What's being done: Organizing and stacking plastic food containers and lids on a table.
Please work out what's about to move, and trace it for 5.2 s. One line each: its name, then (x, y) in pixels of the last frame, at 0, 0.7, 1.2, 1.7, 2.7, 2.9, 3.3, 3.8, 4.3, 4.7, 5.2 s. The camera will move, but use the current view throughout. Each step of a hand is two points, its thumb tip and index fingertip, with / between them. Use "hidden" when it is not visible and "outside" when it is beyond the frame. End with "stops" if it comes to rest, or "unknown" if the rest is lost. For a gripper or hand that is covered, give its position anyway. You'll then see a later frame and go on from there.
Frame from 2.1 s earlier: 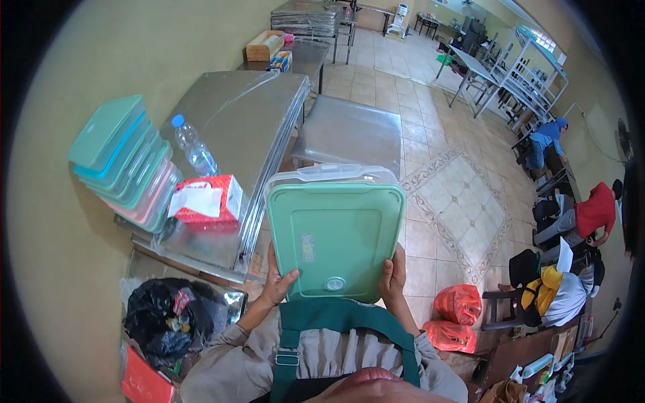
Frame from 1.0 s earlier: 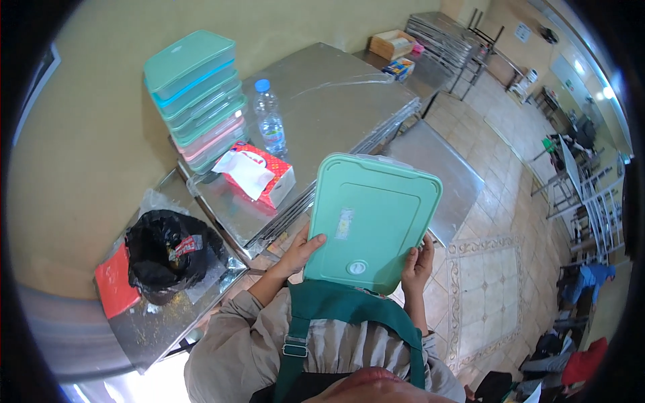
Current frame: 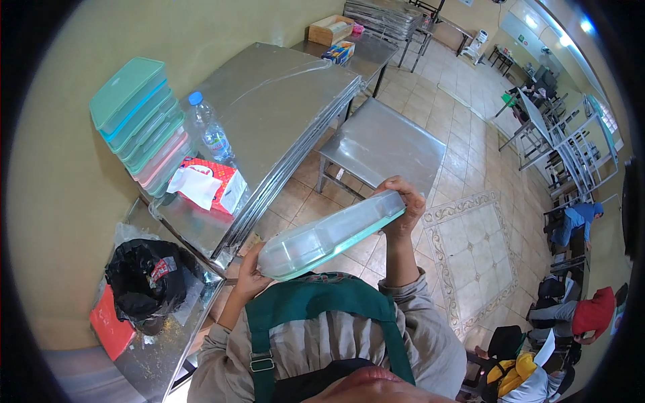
clear container with green lid: (333, 237) (323, 193) (343, 193) (343, 199) (356, 145) (354, 143) (347, 154) (332, 184) (320, 202) (261, 103) (130, 71)
left hand: (281, 275)/(267, 246) (294, 209)/(288, 200) (306, 177)/(315, 181) (309, 185)/(316, 189) (316, 182)/(315, 179) (311, 180)/(322, 177) (270, 168)/(276, 163) (247, 186)/(250, 179) (228, 219)/(226, 198) (138, 235)/(118, 193) (113, 214)/(117, 203)
right hand: (422, 206)/(387, 184) (367, 186)/(361, 185) (398, 196)/(382, 194) (395, 204)/(382, 196) (386, 198)/(393, 174) (363, 212)/(394, 184) (430, 187)/(445, 170) (406, 183)/(408, 173) (421, 209)/(409, 172) (390, 81)/(360, 75) (179, 23)/(173, 28)

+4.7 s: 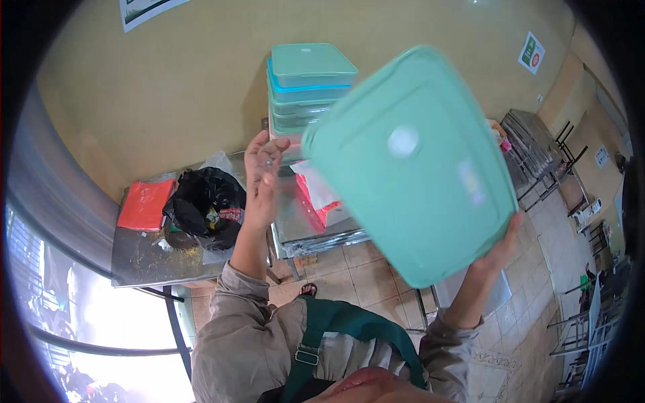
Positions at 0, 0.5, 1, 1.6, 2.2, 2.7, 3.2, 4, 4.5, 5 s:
clear container with green lid: (418, 166) (318, 48) (312, 48) (342, 36) (417, 117) (408, 133) (400, 131) (403, 132) (393, 134) (404, 138)
green plastic lid: (310, 59) (310, 59) (310, 59) (285, 43) (373, 121) (367, 146) (356, 144) (359, 142) (349, 144) (359, 144)
clear plastic container base: (310, 81) (310, 81) (310, 81) (326, 78) (408, 162) (404, 187) (398, 188) (400, 189) (393, 191) (399, 195)
left hand: (271, 181)/(270, 137) (239, 144)/(247, 140) (258, 80)/(262, 87) (306, 44)/(299, 53) (404, 133)/(383, 127) (392, 161)/(376, 168) (380, 157)/(375, 164) (382, 159)/(369, 164) (367, 164)/(363, 164) (372, 165)/(365, 162)
right hand: (514, 216)/(497, 197) (390, 50)/(381, 49) (357, 56)/(363, 64) (372, 46)/(364, 50) (438, 141)/(431, 143) (428, 155)/(423, 155) (423, 147)/(417, 148) (425, 150)/(420, 150) (423, 146)/(417, 146) (432, 149)/(431, 151)

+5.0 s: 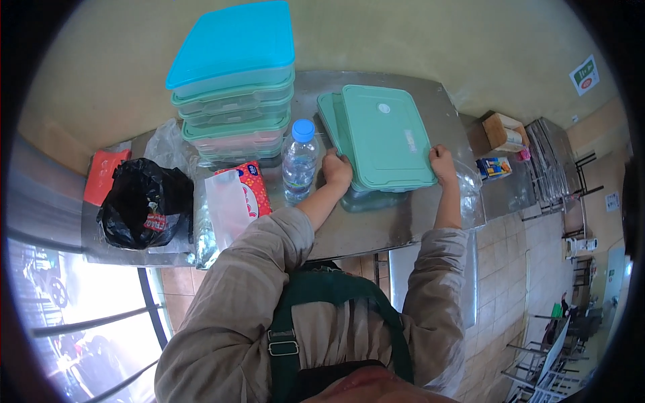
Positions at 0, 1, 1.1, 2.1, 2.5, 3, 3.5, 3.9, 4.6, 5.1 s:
clear container with green lid: (388, 137) (450, 153) stops
green plastic lid: (332, 123) (361, 160) (360, 164) (429, 152) (410, 157) (396, 158) (415, 156) (401, 196) (337, 171) (356, 181)
clear plastic container base: (371, 199) (367, 217) (368, 221) (405, 153) (386, 155) (362, 161) (352, 116) (402, 81) (372, 149) (376, 171)
left hand: (340, 157)/(333, 151) (324, 177)/(312, 171) (325, 179)/(314, 172) (417, 203)/(395, 159) (407, 201)/(378, 155) (372, 192)/(358, 167) (369, 194)/(328, 146) (382, 210)/(323, 149) (375, 189)/(355, 155) (357, 173)/(352, 165)
right hand: (430, 150)/(430, 152) (441, 138)/(442, 128) (421, 128)/(423, 119) (416, 110)/(408, 110) (411, 110)/(405, 108) (424, 114)/(418, 113) (431, 118)/(424, 117) (417, 103)/(411, 103) (412, 119)/(408, 118) (413, 151)/(413, 149)

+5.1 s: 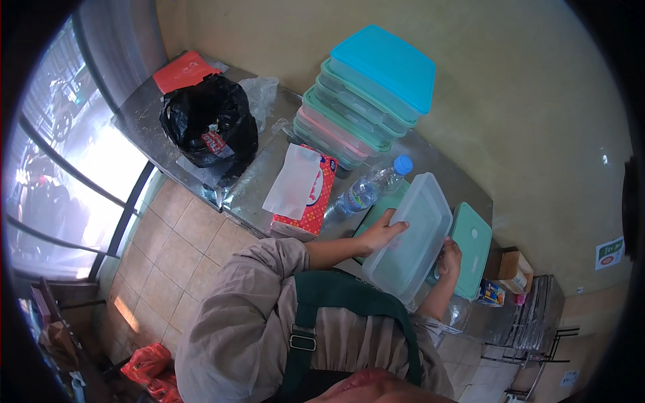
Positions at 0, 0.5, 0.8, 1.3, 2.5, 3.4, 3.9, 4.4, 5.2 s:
clear plastic container base: (410, 238) (394, 241) (392, 238) (400, 242) stops
clear container with blue lid: (384, 70) (384, 70) (388, 66) (386, 63) (237, 62) (237, 64) (243, 70) (240, 78) (225, 92)
clear container with green lid: (363, 103) (363, 103) (363, 103) (363, 103) (382, 76) (476, 248) (466, 249) (461, 251) (442, 275)
clear container with green lid: (353, 115) (353, 115) (353, 115) (353, 115) (353, 115) (353, 115) (353, 115) (353, 115) (372, 87)
left hand: (407, 226)/(403, 218) (376, 228)/(373, 220) (374, 234)/(372, 208) (331, 52)/(325, 62) (197, 122)/(204, 119) (200, 123)/(208, 120) (204, 125)/(212, 122) (201, 130)/(209, 128) (190, 145)/(198, 142)
right hand: (446, 240)/(446, 239) (443, 194)/(451, 187) (417, 108)/(420, 116) (418, 93)/(418, 99) (401, 98)/(398, 93) (502, 286)/(499, 282) (484, 289)/(482, 288) (481, 290)/(480, 292) (388, 113)/(386, 114)

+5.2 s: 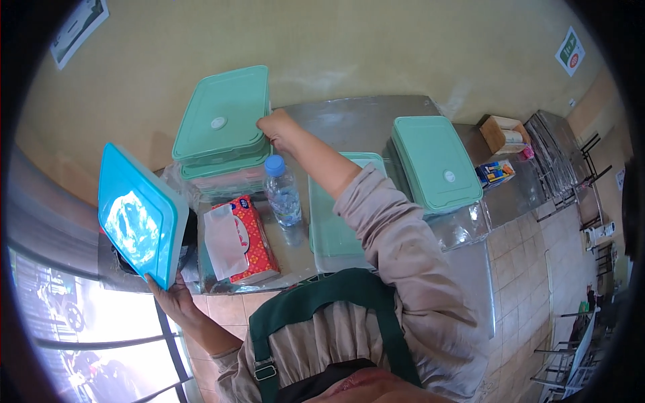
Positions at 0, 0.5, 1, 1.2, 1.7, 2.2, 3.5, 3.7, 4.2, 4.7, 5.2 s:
clear container with blue lid: (141, 215) (140, 207) (152, 195) (157, 194) (155, 198) (153, 206) (141, 243) (146, 232) (148, 223) (148, 236) (142, 244)
clear container with green lid: (223, 115) (277, 76) (446, 152) (446, 157) (443, 156) (442, 153) (438, 196) stops
clear container with green lid: (228, 167) (228, 167) (228, 167) (228, 167) (228, 167) (228, 167) (338, 78) (434, 125) (450, 149) (452, 147) (424, 143)
left hand: (146, 275)/(152, 266) (144, 270)/(149, 262) (149, 259)/(156, 250) (152, 258)/(159, 250) (152, 259)/(160, 253) (150, 268)/(157, 260) (151, 294)/(155, 285) (152, 288)/(157, 281) (151, 282)/(157, 275) (151, 292)/(157, 285) (149, 301)/(154, 293)
right hand: (255, 121)/(256, 121) (333, 80)/(325, 80) (490, 171)/(485, 163) (487, 175)/(484, 168) (453, 150)/(455, 136) (410, 155)/(402, 142) (398, 78)/(389, 77) (483, 130)/(474, 124) (490, 163)/(486, 154) (495, 156)/(495, 154) (306, 119)/(309, 124)

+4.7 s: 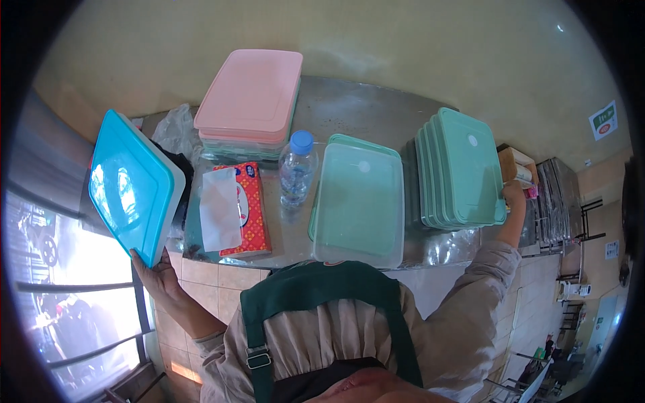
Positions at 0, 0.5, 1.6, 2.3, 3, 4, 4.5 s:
clear container with blue lid: (135, 187) (128, 195) (131, 194) (143, 173) (139, 179) (134, 120) (200, 55)
clear container with pink lid: (250, 94) (250, 94) (438, 84) (477, 165) (484, 149) (253, 91) (261, 99)
left hand: (130, 252)/(137, 242) (126, 261)/(133, 250) (125, 255)/(131, 247) (130, 236)/(136, 228) (127, 244)/(135, 235) (131, 181)/(141, 173) (177, 98)/(186, 99)
right hand: (505, 189)/(505, 186) (337, 97)/(338, 102) (487, 101)/(477, 91) (511, 187)/(508, 175) (521, 167)/(518, 163) (295, 94)/(293, 97) (282, 97)/(281, 105)

